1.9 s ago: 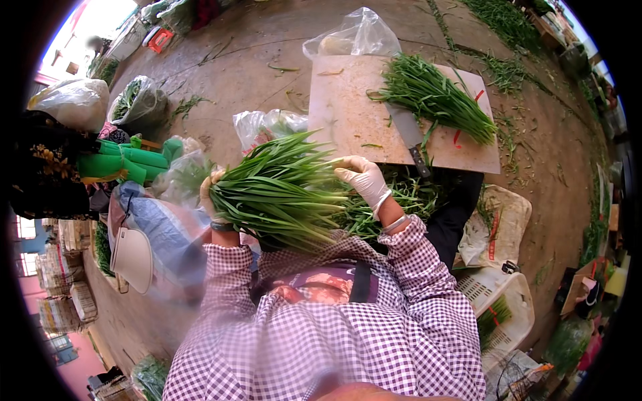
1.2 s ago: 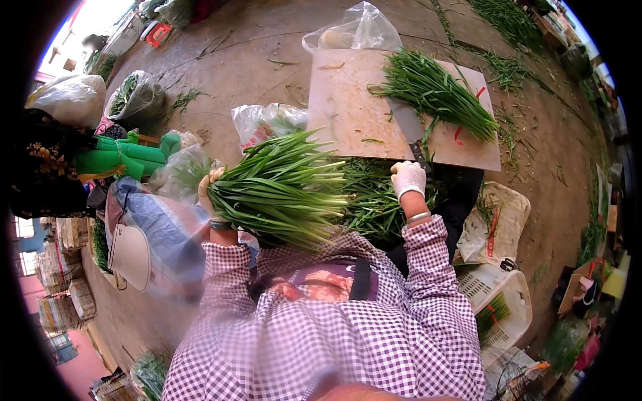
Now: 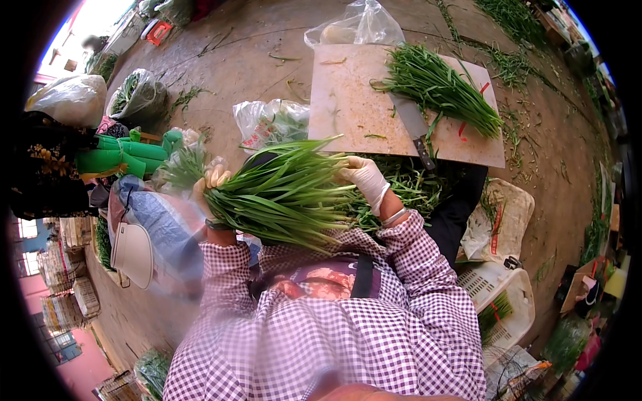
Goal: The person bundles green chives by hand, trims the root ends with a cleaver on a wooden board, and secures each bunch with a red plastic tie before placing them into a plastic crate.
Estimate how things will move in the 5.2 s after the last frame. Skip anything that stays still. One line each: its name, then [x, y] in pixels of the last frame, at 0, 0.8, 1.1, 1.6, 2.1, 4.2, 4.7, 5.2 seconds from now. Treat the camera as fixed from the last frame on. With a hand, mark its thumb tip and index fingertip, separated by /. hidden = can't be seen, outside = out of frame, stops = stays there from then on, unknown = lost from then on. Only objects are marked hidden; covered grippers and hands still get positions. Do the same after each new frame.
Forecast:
left hand: [201, 180]/[206, 187] [200, 182]/[207, 185] [200, 179]/[207, 185] [199, 178]/[205, 184] [199, 179]/[205, 186] [202, 184]/[210, 190] [207, 183]/[213, 190] [194, 193]/[202, 197]
right hand: [337, 170]/[332, 166] [335, 172]/[340, 156] [351, 179]/[348, 155] [333, 177]/[333, 171] [332, 181]/[337, 170] [334, 184]/[334, 181] [362, 178]/[364, 176] [334, 191]/[332, 179]

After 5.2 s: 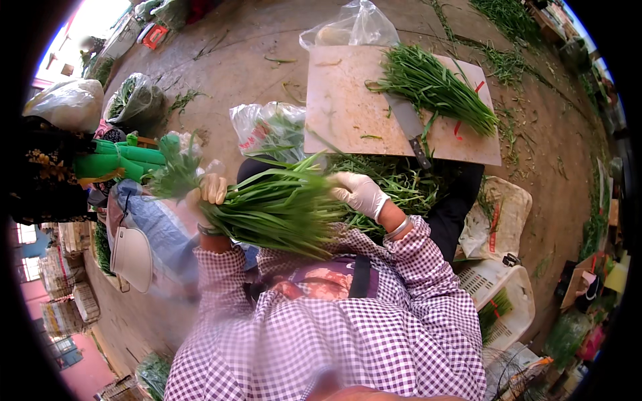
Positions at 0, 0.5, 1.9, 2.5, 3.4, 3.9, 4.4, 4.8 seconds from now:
bunch of green chives: [261, 208] [259, 213] [253, 168] stops
left hand: [193, 195]/[200, 199] [184, 196]/[191, 203] [190, 166]/[194, 163] [192, 167]/[201, 155] [193, 171]/[203, 156] [192, 172]/[204, 157] [194, 172]/[205, 162] [194, 174]/[201, 164]
right hand: [331, 192]/[329, 179] [357, 178]/[356, 167] [313, 222]/[303, 202] [330, 210]/[322, 200] [323, 215]/[320, 212] [309, 214]/[311, 200] [308, 206]/[306, 200] [352, 192]/[354, 190]

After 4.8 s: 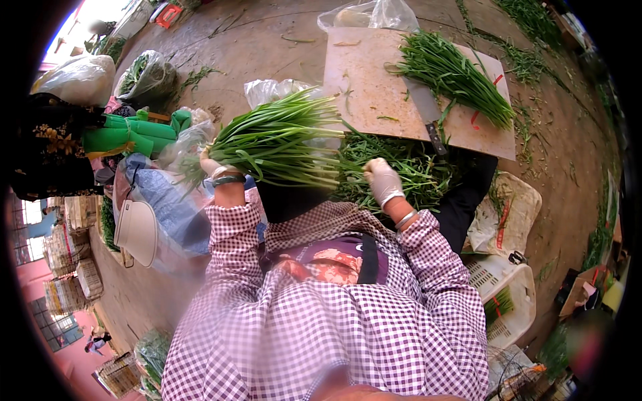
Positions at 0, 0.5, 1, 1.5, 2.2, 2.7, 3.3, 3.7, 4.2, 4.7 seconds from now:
right hand: [365, 173]/[367, 171] [322, 169]/[320, 166] [359, 166]/[358, 164] [351, 172]/[351, 174] [323, 156]/[310, 145] [320, 159]/[314, 153] [324, 177]/[321, 175] [332, 186]/[330, 185] [354, 150]/[356, 135] [340, 144]/[338, 136]

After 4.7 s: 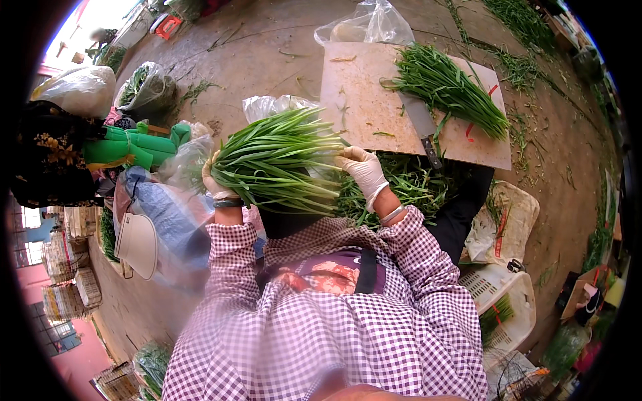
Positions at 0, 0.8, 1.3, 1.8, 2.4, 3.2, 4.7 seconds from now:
left hand: [208, 161]/[212, 158] [209, 160]/[215, 154] [207, 162]/[215, 154] [208, 161]/[214, 155] [207, 160]/[215, 154] [199, 161]/[206, 166] [198, 163]/[205, 169]
right hand: [336, 160]/[335, 153] [329, 153]/[328, 144] [344, 140]/[341, 137] [329, 151]/[329, 143] [364, 132]/[361, 133] [326, 155]/[329, 153] [339, 183]/[339, 179]

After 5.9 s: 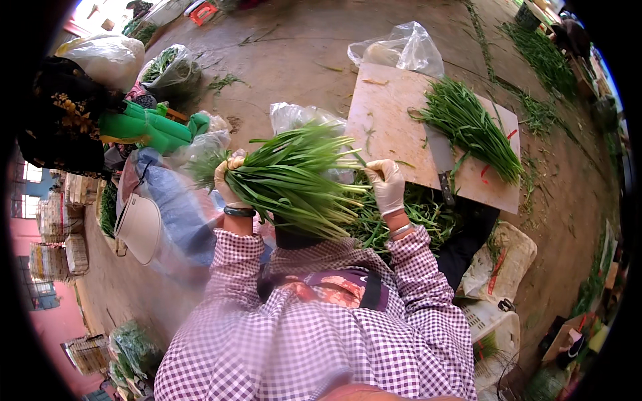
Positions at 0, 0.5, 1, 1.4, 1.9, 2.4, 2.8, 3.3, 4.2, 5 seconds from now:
bunch of green chives: [284, 177] [285, 180] [327, 157] [450, 163] [482, 214] [460, 199] [428, 176] [406, 175] [426, 188] [438, 198]
left hand: [223, 163]/[228, 167] [227, 153]/[240, 145] [333, 117]/[339, 129] [482, 168]/[477, 147] [477, 172]/[472, 148] [430, 232]/[446, 212] [424, 215]/[429, 209] [414, 197]/[420, 201] [403, 169]/[416, 171] [386, 171]/[386, 164]
right hand: [368, 170]/[372, 169] [393, 186]/[399, 182] [367, 207]/[398, 150] [411, 193]/[424, 152] [494, 214]/[489, 181] [465, 190]/[455, 174] [446, 164]/[434, 156] [395, 225]/[405, 204] [421, 244]/[423, 231] [439, 250]/[442, 239]

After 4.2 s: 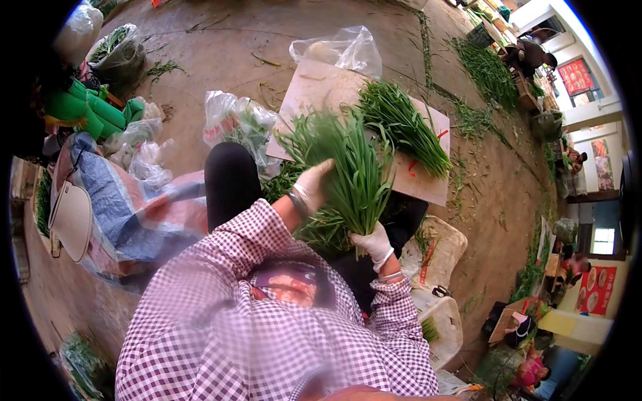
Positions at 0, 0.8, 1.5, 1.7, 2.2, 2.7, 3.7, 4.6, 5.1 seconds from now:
bunch of green chives: [355, 178] [367, 189] [365, 194] [366, 194] [383, 200] [379, 199] [381, 199] [379, 199] [366, 184]
left hand: [334, 159]/[346, 162] [316, 161]/[317, 154] [322, 182]/[322, 180] [309, 173]/[308, 173] [300, 179]/[299, 176] [306, 164]/[307, 157] [315, 166]/[316, 161] [312, 190]/[312, 182] [370, 209]/[369, 199]
right hand: [351, 233]/[353, 221] [369, 239]/[371, 229] [367, 241]/[374, 228] [378, 243]/[390, 221] [436, 226]/[436, 209] [433, 227]/[432, 211] [436, 227]/[435, 210] [432, 223]/[430, 205] [411, 220]/[410, 201]

